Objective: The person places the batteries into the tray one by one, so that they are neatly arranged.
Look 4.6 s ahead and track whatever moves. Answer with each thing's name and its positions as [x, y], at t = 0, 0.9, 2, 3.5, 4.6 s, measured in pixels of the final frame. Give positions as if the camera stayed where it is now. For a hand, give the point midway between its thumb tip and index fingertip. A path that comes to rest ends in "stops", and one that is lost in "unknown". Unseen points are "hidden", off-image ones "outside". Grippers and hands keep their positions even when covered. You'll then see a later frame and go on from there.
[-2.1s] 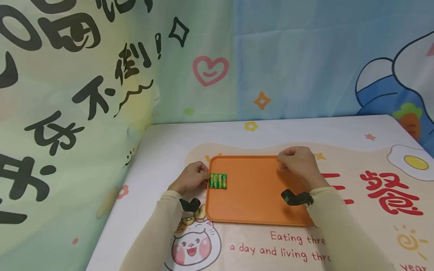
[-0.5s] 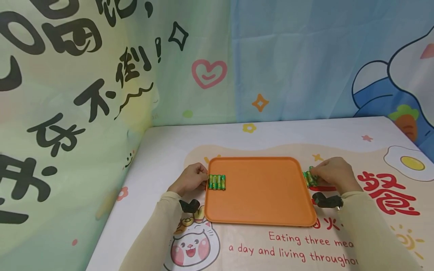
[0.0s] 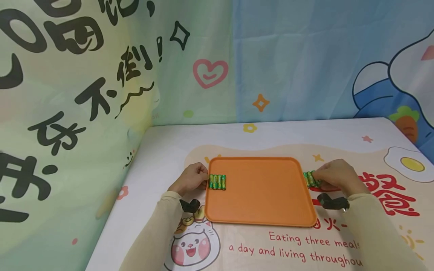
green AA battery: [316, 178] [302, 172] [262, 175] [233, 180] [234, 183]
right hand: [318, 175] [302, 168] [264, 171] [236, 176] [240, 173]

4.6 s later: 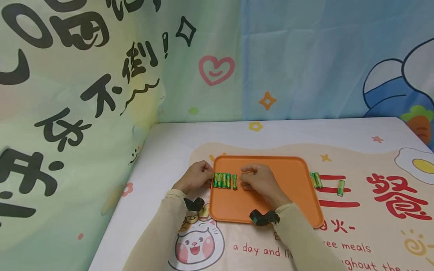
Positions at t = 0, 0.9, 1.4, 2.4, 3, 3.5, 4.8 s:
green AA battery: [340, 187] [341, 188] [341, 188] [333, 186] [325, 183] [299, 178] [253, 180]
right hand: [245, 172] [342, 175] [345, 185] [335, 189] [327, 180] [301, 175] [257, 177]

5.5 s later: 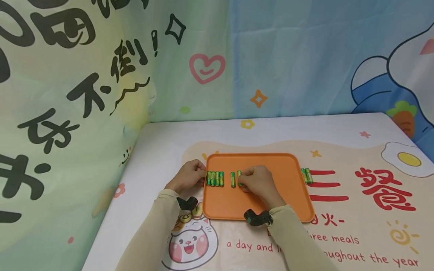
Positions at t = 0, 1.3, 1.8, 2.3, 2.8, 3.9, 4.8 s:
green AA battery: [239, 178] [235, 180] [230, 180] stops
right hand: [244, 176] [242, 178] [242, 178] [257, 169] [302, 162] [314, 177] [315, 175]

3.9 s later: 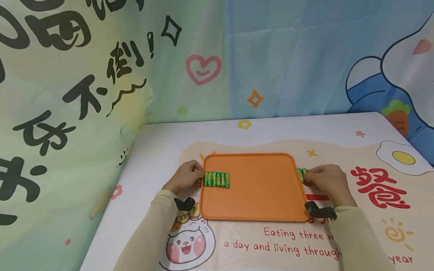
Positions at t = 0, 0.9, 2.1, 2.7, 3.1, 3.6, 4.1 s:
green AA battery: [305, 175] [307, 175] [269, 173] [253, 176] [246, 177] [240, 177] [238, 179]
right hand: [310, 176] [311, 175] [273, 171] [257, 174] [251, 175] [245, 176] [242, 177]

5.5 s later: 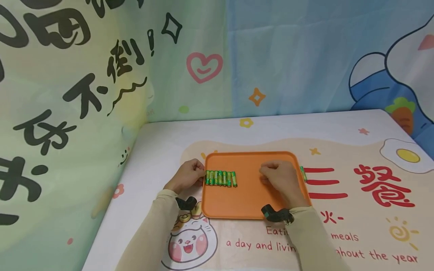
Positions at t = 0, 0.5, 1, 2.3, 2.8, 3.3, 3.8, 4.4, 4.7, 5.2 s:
green AA battery: [303, 173] [303, 173] [304, 173] [300, 168] [291, 170] [277, 171] [261, 173] [249, 175] [246, 177] [241, 177]
right hand: [265, 167] [306, 167] [305, 172] [301, 169] [292, 169] [278, 171] [263, 173] [253, 176] [251, 176] [246, 176]

